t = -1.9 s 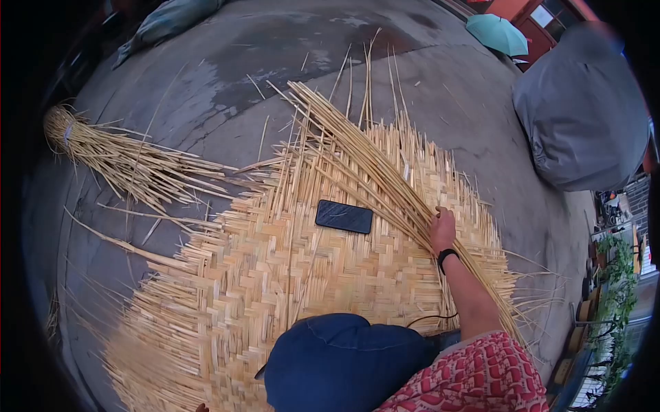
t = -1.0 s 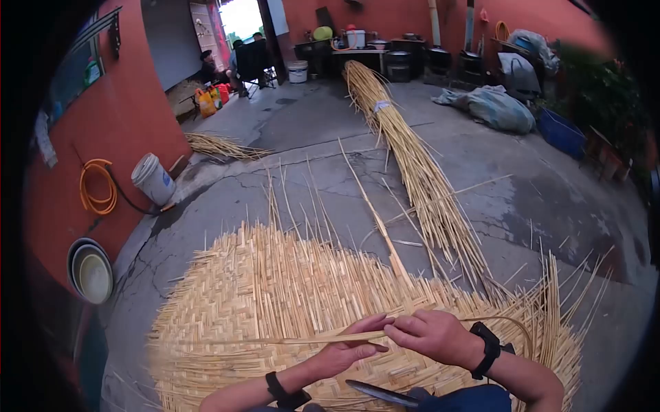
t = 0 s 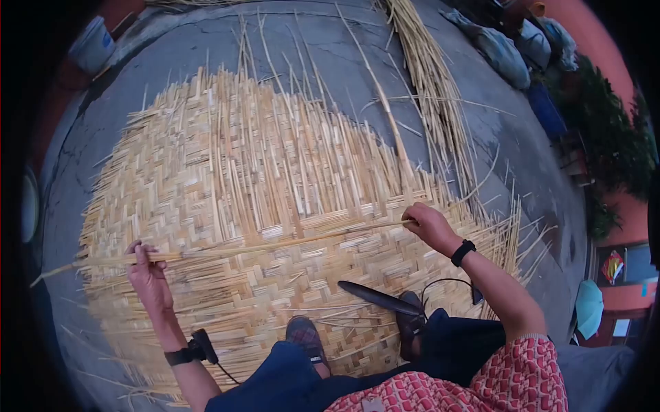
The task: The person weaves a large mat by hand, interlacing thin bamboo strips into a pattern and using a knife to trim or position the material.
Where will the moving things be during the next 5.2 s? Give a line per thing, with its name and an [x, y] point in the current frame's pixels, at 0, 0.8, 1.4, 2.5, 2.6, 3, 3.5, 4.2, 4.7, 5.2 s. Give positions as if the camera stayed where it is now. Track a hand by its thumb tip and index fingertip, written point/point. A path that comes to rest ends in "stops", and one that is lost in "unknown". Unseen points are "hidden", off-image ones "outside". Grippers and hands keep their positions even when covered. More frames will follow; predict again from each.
long flat bamboo strip: [294, 241] [253, 243] [272, 155] [240, 222] [241, 231] [217, 226] [232, 211] [204, 240] [198, 240] [244, 232]
left hand: [141, 248]/[142, 239] [184, 226]/[199, 224] [239, 196]/[242, 196] [186, 216]/[180, 217] [178, 230]/[173, 231] [187, 195]/[194, 189] [226, 222]/[225, 211] [152, 249]/[155, 254] [156, 247]/[149, 247] [211, 229]/[212, 228]
right hand: [406, 222]/[405, 216] [296, 244]/[297, 237] [277, 171]/[278, 168] [302, 207]/[301, 203] [307, 219]/[307, 212] [234, 236]/[238, 228] [235, 221]/[239, 218] [230, 210]/[227, 211] [233, 225]/[233, 211] [315, 211]/[316, 207]

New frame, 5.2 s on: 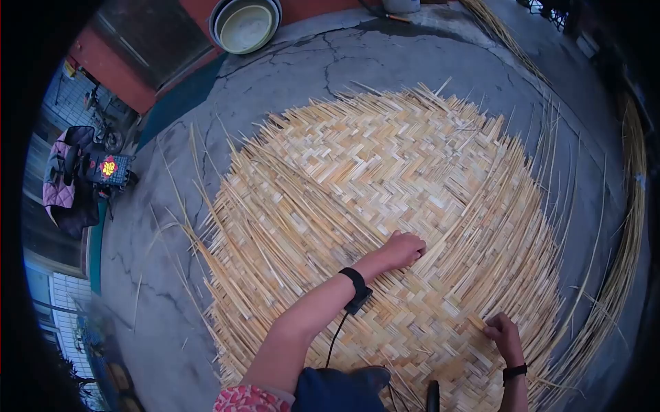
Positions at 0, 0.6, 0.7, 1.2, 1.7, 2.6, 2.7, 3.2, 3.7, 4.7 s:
dark metal knife: [433, 397] [433, 397] [433, 397] [433, 397] [433, 397] [465, 394] [482, 395] [525, 402] [496, 406] [428, 404]
long flat bamboo strip: [438, 288] [475, 317] [486, 328] [510, 356] [517, 363] [559, 408] [559, 408] [559, 389] [551, 379] [494, 283]
left hand: [417, 255]/[419, 255] [442, 327]/[458, 299] [438, 330]/[455, 302] [437, 332]/[456, 307] unknown
right hand: [487, 329]/[491, 328] [477, 329]/[483, 329] [487, 342]/[492, 341] [544, 392]/[546, 393] [537, 385]/[538, 386] outside outside/[493, 408] outside [536, 395]/[537, 387] [539, 301]/[535, 301]

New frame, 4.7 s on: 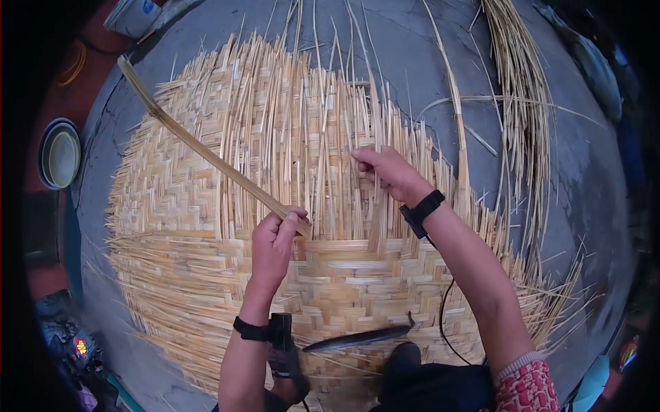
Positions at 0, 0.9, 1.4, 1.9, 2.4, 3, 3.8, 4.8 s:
long flat bamboo strip: [263, 197] [309, 214] [396, 228] [396, 228] [396, 228] [359, 179] [350, 185] [328, 206]
left hand: [293, 215]/[303, 214] [356, 220]/[356, 210] [366, 214]/[359, 210] [364, 205]/[356, 193] [366, 207]/[364, 201] [399, 214]/[398, 225] [393, 206]/[392, 217] [350, 202]/[351, 203]
right hand: [357, 160]/[361, 162] [350, 231]/[352, 213] [419, 273]/[416, 255] [449, 274]/[443, 265] [448, 281]/[442, 272] [434, 203]/[434, 191] [403, 200]/[405, 195] [459, 208]/[456, 181]

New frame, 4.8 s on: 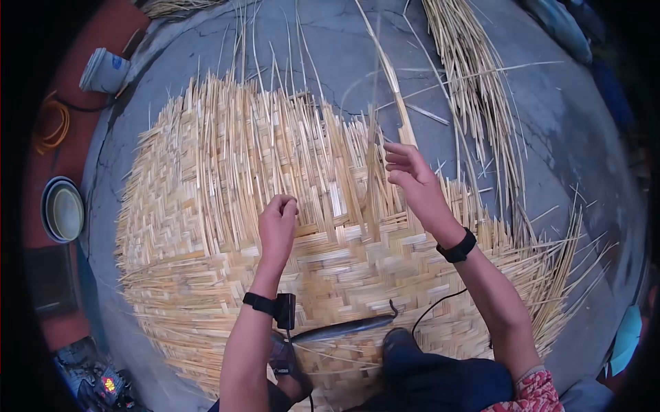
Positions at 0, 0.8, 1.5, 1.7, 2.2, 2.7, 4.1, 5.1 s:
long flat bamboo strip: [291, 209] [349, 200] [347, 216] [347, 222] [343, 197] [388, 182] [423, 210] [353, 223]
left hand: [297, 199]/[301, 200] [355, 209]/[363, 195] [314, 227]/[312, 225] [312, 231]/[310, 226] [374, 198]/[383, 207] [397, 187]/[396, 190] [424, 213]/[431, 202] [422, 212]/[423, 204]
right hand: [383, 179]/[377, 155] [389, 198]/[393, 185] [379, 201]/[383, 200] [383, 216]/[388, 211] [417, 169]/[417, 168] [414, 191]/[413, 182] [448, 215]/[456, 214] [446, 190]/[452, 180]

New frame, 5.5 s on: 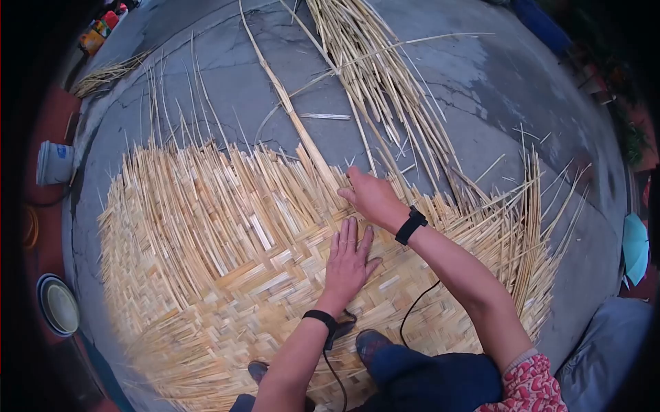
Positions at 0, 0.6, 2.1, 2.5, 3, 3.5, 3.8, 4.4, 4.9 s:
shorter tapered bamboo strip: hidden hidden [424, 287] [386, 266] [286, 306] [280, 299] [273, 294] [290, 291] [265, 224]
left hand: [381, 260]/[369, 227] [375, 253]/[375, 224] [358, 364]/[362, 355] [311, 327]/[312, 321] [326, 311]/[321, 306] [327, 311]/[323, 307] [331, 305]/[327, 300] [228, 267]/[222, 261] [239, 209]/[235, 207]
right hand: [344, 190]/[356, 180] [382, 219]/[381, 201] [368, 326]/[363, 324] [362, 328]/[346, 325] [351, 319]/[352, 313] [348, 322]/[350, 321] [345, 323]/[351, 318] [438, 308]/[431, 303] [378, 326]/[383, 316]

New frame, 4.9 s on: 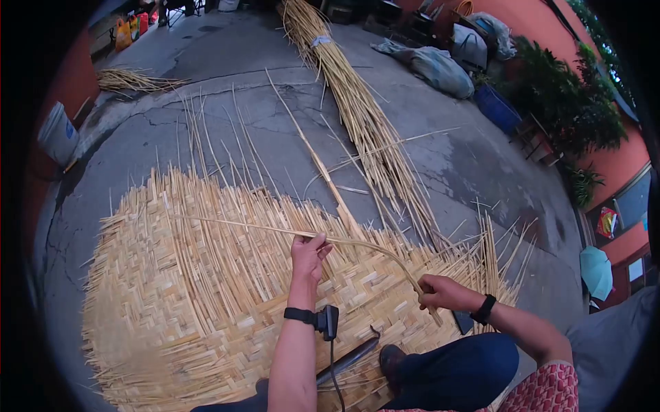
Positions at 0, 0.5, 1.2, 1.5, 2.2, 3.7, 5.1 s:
shorter tapered bamboo strip: [351, 242] [351, 249] [330, 262] [441, 243] [424, 237] hidden [289, 267]
left hand: [325, 234]/[319, 232] [323, 240]/[322, 238] [262, 252]/[251, 246] [280, 260]/[272, 265] [280, 274]/[277, 270] [295, 270]/[292, 267] [271, 268]/[267, 269]
right hand: [424, 299]/[424, 294] [455, 273]/[453, 271] [434, 268]/[428, 264] [431, 255]/[428, 251] [414, 266]/[410, 263] [318, 242]/[320, 239] [336, 256]/[336, 254]

